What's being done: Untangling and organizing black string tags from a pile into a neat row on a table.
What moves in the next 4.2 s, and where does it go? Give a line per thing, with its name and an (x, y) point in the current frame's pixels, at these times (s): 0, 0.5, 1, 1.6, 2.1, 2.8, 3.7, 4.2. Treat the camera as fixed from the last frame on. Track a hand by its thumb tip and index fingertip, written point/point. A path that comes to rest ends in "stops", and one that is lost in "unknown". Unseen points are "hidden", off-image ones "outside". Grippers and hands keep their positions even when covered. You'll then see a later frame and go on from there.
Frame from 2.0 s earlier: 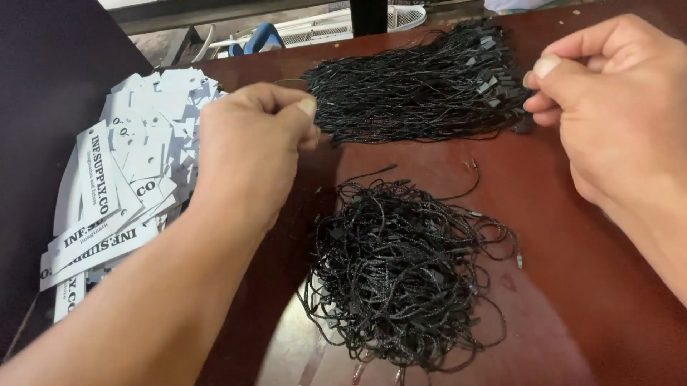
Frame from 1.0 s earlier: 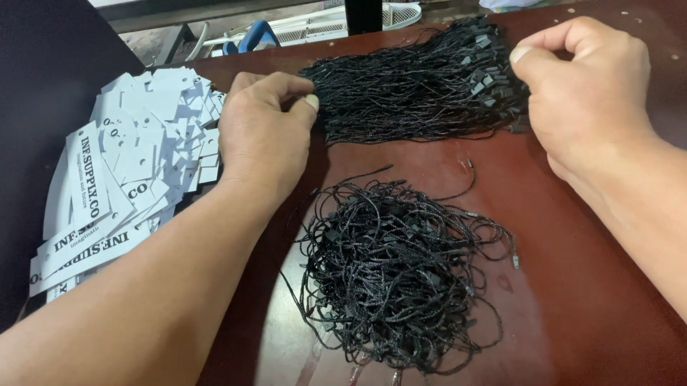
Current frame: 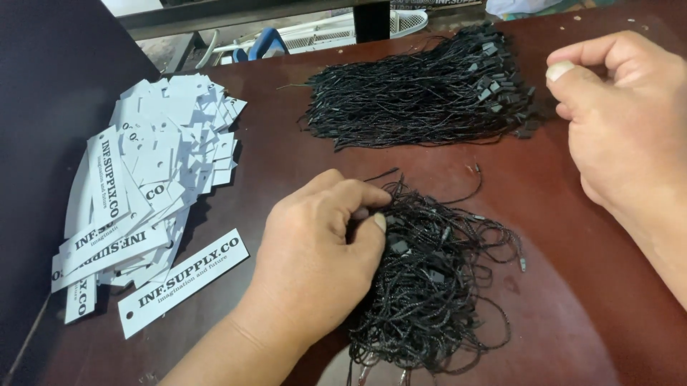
tangled pile of black string tags: (408, 279) (410, 279) (416, 279) (417, 280) (419, 281) (421, 282) (417, 290) (417, 283)
black string tag: hidden hidden hidden hidden hidden hidden (426, 221) (410, 201)
left hand: (375, 216)/(387, 206) (382, 193)/(390, 196) (403, 189)/(390, 189) (377, 195)/(394, 181) (403, 199)/(395, 164) (417, 219)/(414, 213) (405, 198)/(407, 222) (374, 196)/(367, 155)
right hand: (558, 62)/(554, 62) (515, 90)/(502, 81) (408, 221)/(411, 203) (430, 195)/(414, 181) (425, 201)/(408, 182) (423, 203)/(429, 201) (410, 211)/(420, 206) (430, 195)/(435, 196)

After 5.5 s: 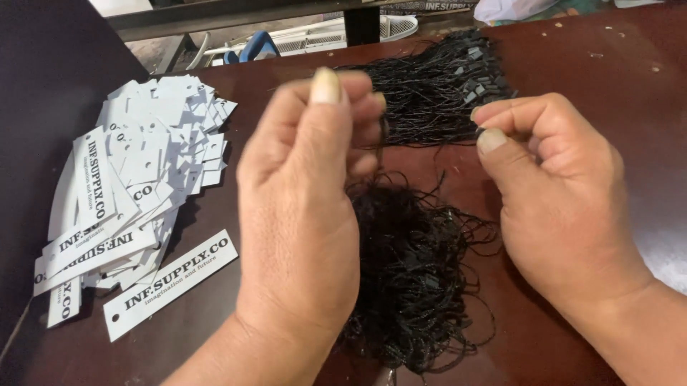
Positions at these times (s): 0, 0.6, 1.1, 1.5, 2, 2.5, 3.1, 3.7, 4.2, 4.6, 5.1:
black string tag: (434, 161) (426, 157) (449, 180) (445, 122) (426, 127) (430, 102) (404, 104) (404, 108) hidden hidden hidden
left hand: (323, 87)/(372, 94) (237, 43)/(329, 49) (437, 198)/(407, 238) (376, 119)/(373, 159) (331, 140)/(334, 156) (306, 120)/(308, 141) (292, 117)/(297, 123) (299, 124)/(299, 131) (289, 116)/(299, 102) (387, 203)/(398, 203) (393, 175)/(381, 189)
right hand: (491, 137)/(483, 140) (486, 146)/(477, 143) (511, 124)/(504, 122) (534, 111)/(522, 110) (555, 104)/(549, 109) (554, 77)/(554, 84) (517, 82)/(514, 86) (515, 85)/(506, 85) (540, 78)/(535, 58) (539, 77)/(536, 60) (538, 74)/(532, 54)

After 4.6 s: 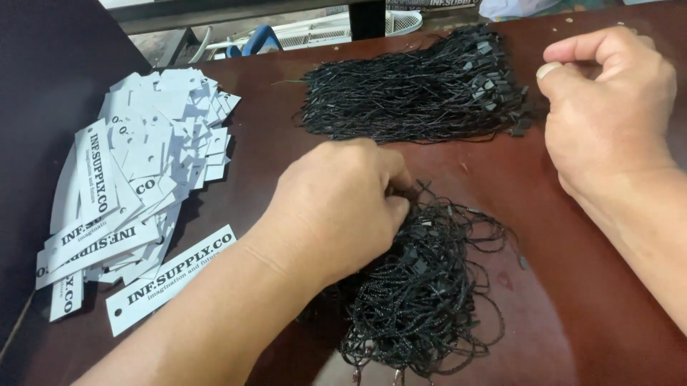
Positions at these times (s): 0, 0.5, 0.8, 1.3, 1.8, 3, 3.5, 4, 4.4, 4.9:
tangled pile of black string tags: (404, 283) (405, 282) (409, 281) (406, 278) (410, 283) (411, 281) (411, 279) (414, 278) stops
black string tag: hidden hidden (412, 173) (402, 178) (418, 186) (403, 175) (401, 171) (408, 172) (407, 173) (412, 168)
left hand: (393, 199)/(404, 199) (400, 171)/(387, 185) (405, 156)/(402, 174) (388, 164)/(398, 159) (411, 183)/(411, 190) (369, 180)/(395, 176) (366, 179)/(391, 176) (373, 184)/(390, 181) (370, 184)/(390, 179) (361, 185)/(395, 172)
right hand: (550, 72)/(548, 54) (550, 68)/(544, 48) (422, 151)/(419, 154) (414, 167)/(416, 161) (432, 167)/(434, 166) (427, 173)/(421, 161) (420, 166)/(444, 153) (444, 139)/(457, 146) (450, 155)/(441, 147) (461, 133)/(455, 127)

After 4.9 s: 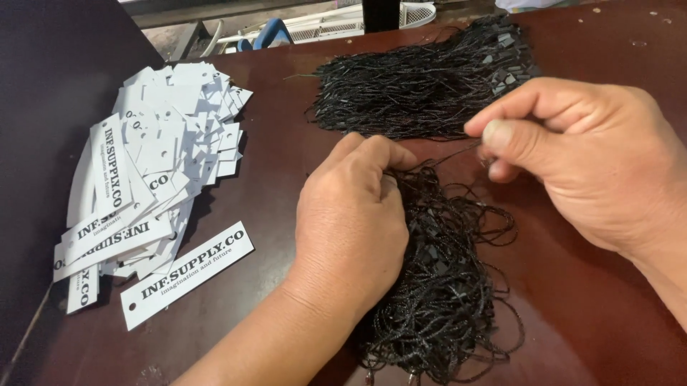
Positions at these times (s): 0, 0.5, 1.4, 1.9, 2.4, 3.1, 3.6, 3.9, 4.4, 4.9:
tangled pile of black string tags: (429, 279) (395, 276) stops
black string tag: (427, 165) (447, 172) (447, 177) (467, 99) (429, 87) (430, 58) (429, 68) (430, 69) (430, 78) hidden
left hand: (375, 182)/(410, 169) (464, 190)/(455, 94) (484, 188)/(486, 163) (388, 112)/(383, 148) (307, 96)/(303, 119) (316, 78)/(318, 86) (322, 85)/(324, 97) (321, 84)/(323, 95) (323, 93)/(327, 100) (350, 135)/(358, 156)
right hand: (480, 130)/(474, 123) (454, 144)/(470, 124) (455, 133)/(466, 136) (567, 77)/(573, 76) (554, 65)/(560, 62) (549, 37)/(550, 31) (547, 53)/(538, 47) (549, 56)/(541, 48) (543, 62)/(536, 56) (541, 104)/(538, 87)

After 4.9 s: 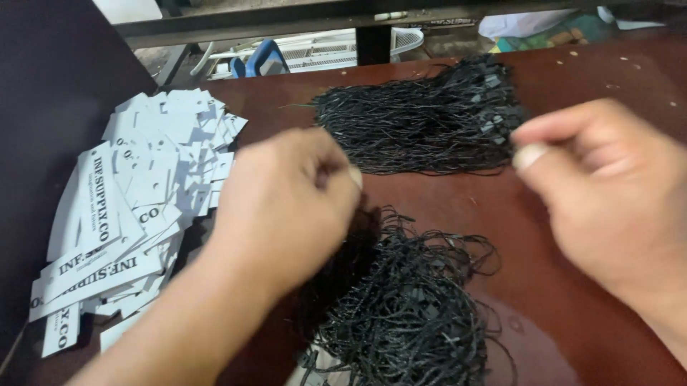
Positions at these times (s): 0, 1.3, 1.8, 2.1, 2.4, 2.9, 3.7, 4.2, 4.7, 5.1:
tangled pile of black string tags: (395, 309) (406, 310) (409, 318) (409, 315) (410, 316) (409, 316) (425, 335) stops
black string tag: hidden hidden hidden hidden (424, 267) (415, 280) (448, 244) (436, 223) (472, 224) (465, 211)
left hand: (344, 173)/(351, 193) (380, 221)/(376, 223) (412, 248)/(377, 249) (397, 255)/(379, 257) (388, 242)/(380, 241) (380, 240)/(374, 244) (468, 261)/(477, 203) (424, 245)/(429, 267) (476, 239)/(460, 279) (458, 262)/(448, 294)
right hand: (525, 148)/(522, 132) (462, 202)/(451, 198) (453, 211)/(452, 217) (463, 218)/(457, 212) (442, 259)/(441, 246) (440, 272)/(455, 273) (457, 231)/(468, 217) (484, 185)/(498, 176) (506, 171)/(522, 160) (554, 138)/(558, 140)

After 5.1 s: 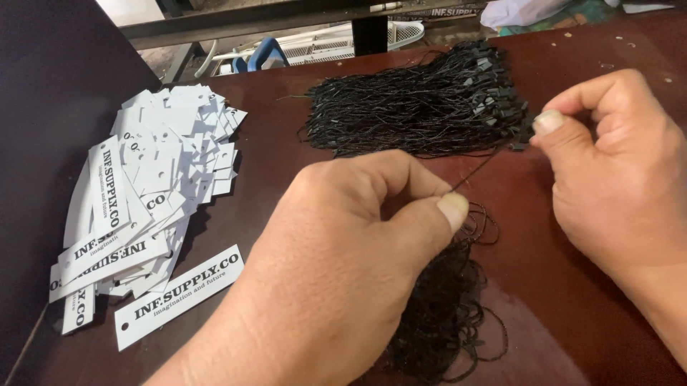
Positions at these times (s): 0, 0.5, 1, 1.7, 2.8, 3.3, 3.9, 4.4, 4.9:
tangled pile of black string tags: (435, 306) (435, 306) (435, 306) (408, 289) (423, 277) (397, 282) (396, 293) stops
black string tag: (459, 187) (485, 171) (539, 181) (495, 162) (530, 141) (515, 140) (487, 139) (458, 136) (426, 147)
left hand: (450, 229)/(441, 258) (400, 272)/(407, 253) (529, 204)/(517, 229) (387, 242)/(367, 256) (412, 269)/(384, 246) (326, 287)/(336, 290) (566, 166)/(463, 71) (386, 152)/(415, 166) (311, 160)/(313, 182)
right hand: (547, 115)/(551, 117) (567, 105)/(580, 99) (577, 100)/(588, 84) (615, 91)/(607, 89) (611, 90)/(614, 83) (686, 86)/(686, 94) (534, 31)/(528, 44) (529, 134)/(520, 146) (541, 119)/(542, 126)

